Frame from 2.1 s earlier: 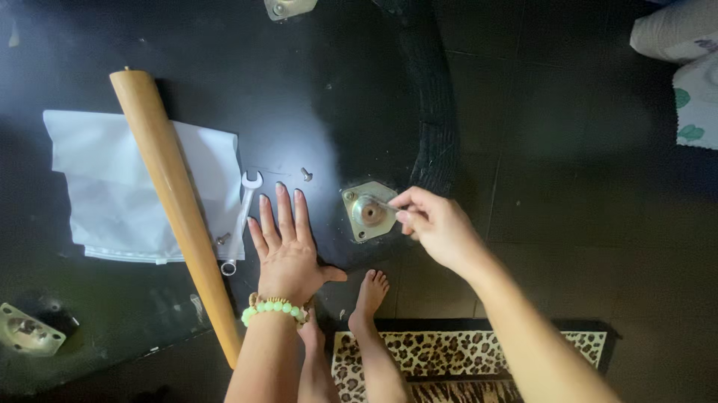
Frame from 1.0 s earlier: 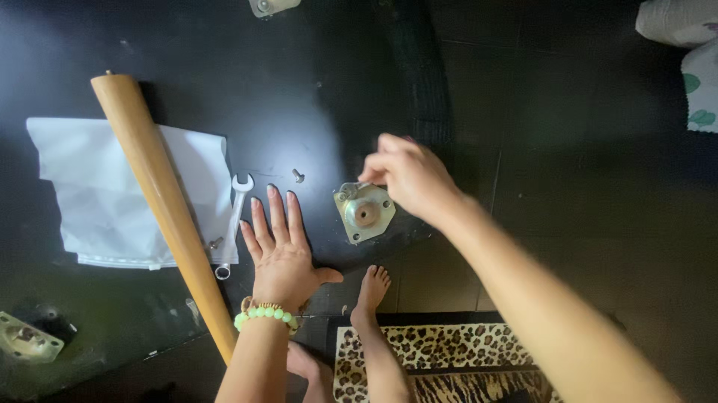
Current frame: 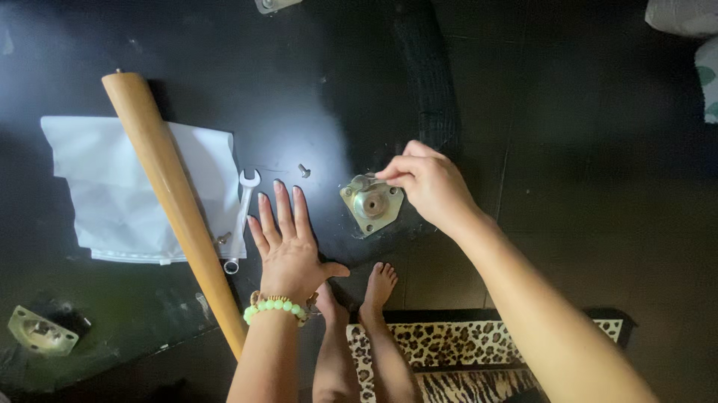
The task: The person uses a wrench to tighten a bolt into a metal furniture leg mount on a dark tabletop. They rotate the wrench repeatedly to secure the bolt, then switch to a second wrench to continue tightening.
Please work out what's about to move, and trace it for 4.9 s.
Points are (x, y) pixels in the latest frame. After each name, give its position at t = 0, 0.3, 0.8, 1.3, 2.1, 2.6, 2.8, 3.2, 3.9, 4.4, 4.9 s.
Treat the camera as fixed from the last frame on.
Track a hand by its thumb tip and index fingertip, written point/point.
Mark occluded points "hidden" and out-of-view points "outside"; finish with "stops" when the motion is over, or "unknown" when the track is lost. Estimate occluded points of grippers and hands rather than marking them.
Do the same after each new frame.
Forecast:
dark double open-end wrench: (387, 178) (374, 176) (364, 171) (363, 192) (361, 225) (367, 223) (374, 215) (379, 189) (368, 226) (367, 219) (364, 203)
metal leg mounting plate: (372, 205) (372, 205) (372, 205) (364, 191) (358, 172) stops
right hand: (388, 179)/(385, 176) (381, 171)/(378, 173) (371, 163)/(374, 167) (318, 161)/(319, 165) (358, 232)/(359, 212) (369, 227)/(368, 212) (377, 218)/(376, 209) (386, 181)/(385, 187) (371, 230)/(368, 226) (367, 221)/(362, 201) (376, 219)/(365, 201)

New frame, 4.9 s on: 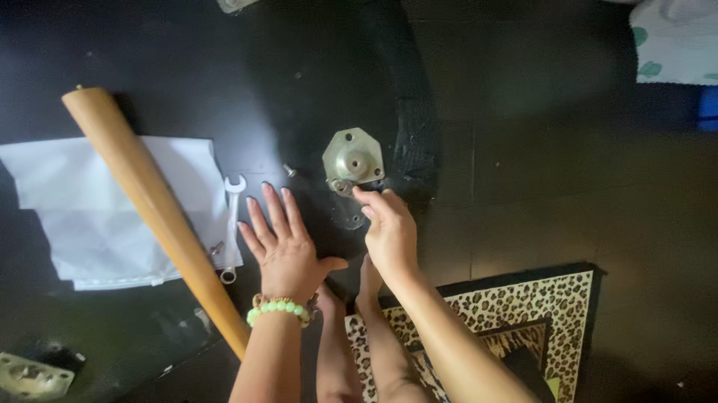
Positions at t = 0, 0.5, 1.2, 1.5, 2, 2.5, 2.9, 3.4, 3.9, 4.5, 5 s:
dark double open-end wrench: (357, 195) (367, 174) (359, 214) (357, 219) (354, 214) (356, 220) (356, 218) (369, 189) (250, 131) stops
metal leg mounting plate: (353, 160) (343, 157) (333, 151) stops
right hand: (371, 210)/(357, 193) (374, 165)/(369, 173) (358, 216)/(354, 199) (358, 222)/(355, 203) (355, 218)/(352, 201) (357, 223)/(355, 205) (356, 220)/(355, 203) (369, 189)/(360, 186) (255, 125)/(242, 122) (233, 190)/(208, 172) (238, 190)/(230, 165)

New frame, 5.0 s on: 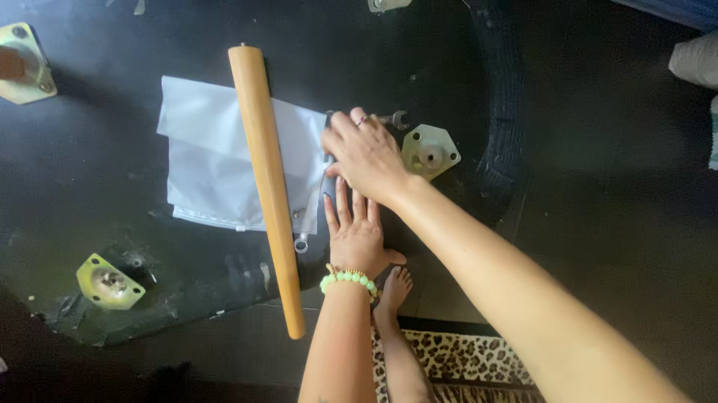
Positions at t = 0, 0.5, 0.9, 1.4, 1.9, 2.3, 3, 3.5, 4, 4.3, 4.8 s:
silver combination wrench: (314, 201) (311, 203) (374, 158) (448, 230) (436, 227) (441, 215) (455, 223) (449, 222) (452, 215) (454, 212) (426, 193)
right hand: (331, 175)/(334, 151) (328, 175)/(334, 159) (408, 117)/(416, 106) (448, 234)/(446, 209) (437, 226)/(435, 204) (444, 217)/(435, 198) (459, 230)/(450, 217) (450, 224)/(444, 202) (451, 214)/(444, 195) (451, 208)/(443, 190) (447, 210)/(442, 199)

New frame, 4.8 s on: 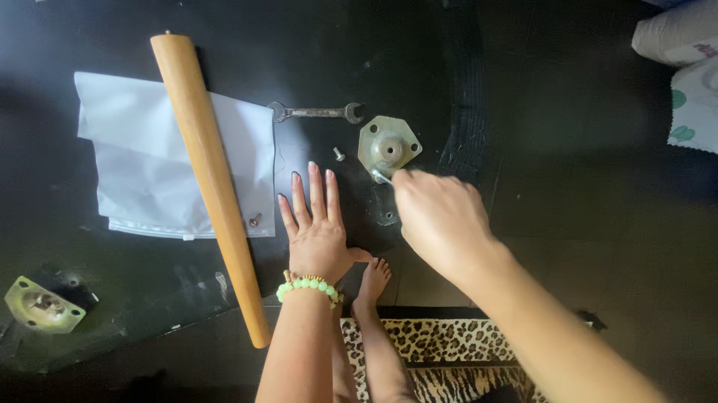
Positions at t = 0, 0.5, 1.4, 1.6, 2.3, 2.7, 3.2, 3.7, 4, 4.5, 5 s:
silver combination wrench: (395, 184) (378, 184) (412, 193) (405, 193) (394, 201) (408, 193) (401, 183) (392, 196) (410, 192) (411, 195) (430, 185)
right hand: (417, 202)/(411, 190) (400, 201)/(399, 196) (417, 196)/(421, 180) (406, 194)/(413, 199) (395, 220)/(388, 211) (405, 204)/(413, 190) (404, 192)/(401, 186) (407, 218)/(387, 191) (443, 218)/(417, 194) (426, 214)/(403, 197) (434, 196)/(444, 198)

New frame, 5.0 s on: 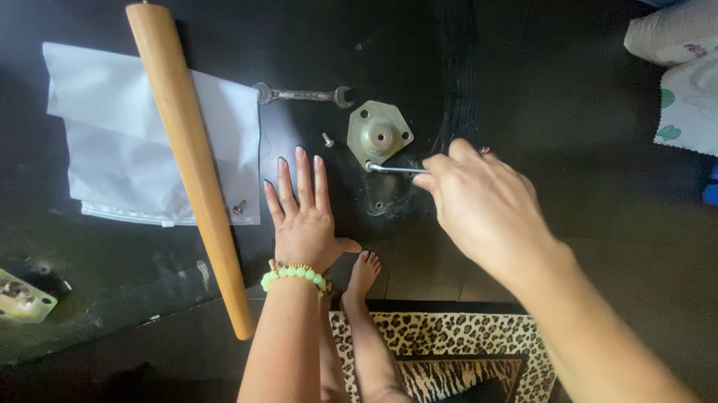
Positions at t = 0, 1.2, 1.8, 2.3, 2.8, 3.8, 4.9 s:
silver combination wrench: (421, 171) (394, 178) (409, 185) (401, 184) (396, 168) (401, 175) (418, 177)
right hand: (425, 183)/(435, 186) (405, 190)/(405, 168) (416, 200)/(419, 186) (428, 200)/(421, 193) (418, 186)/(415, 178) (428, 186)/(430, 179) (435, 196)/(440, 188)

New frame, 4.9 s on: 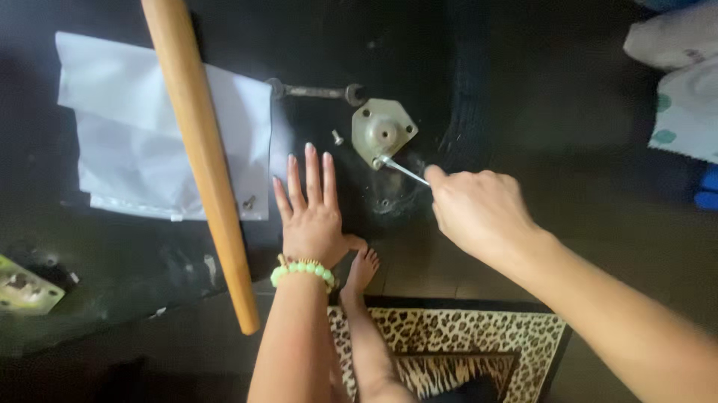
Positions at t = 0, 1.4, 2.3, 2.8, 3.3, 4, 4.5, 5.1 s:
dark double open-end wrench: (315, 92) (306, 82) (400, 185) (394, 164) (396, 178) (388, 175) stops
silver combination wrench: (424, 181) (294, 129) stops
right hand: (441, 200)/(446, 192) (314, 79)/(317, 73) (402, 191)/(398, 178) (402, 167)/(395, 166) (398, 179)/(393, 173) (395, 182)/(389, 177) (392, 186)/(388, 181) (396, 182)/(392, 170)

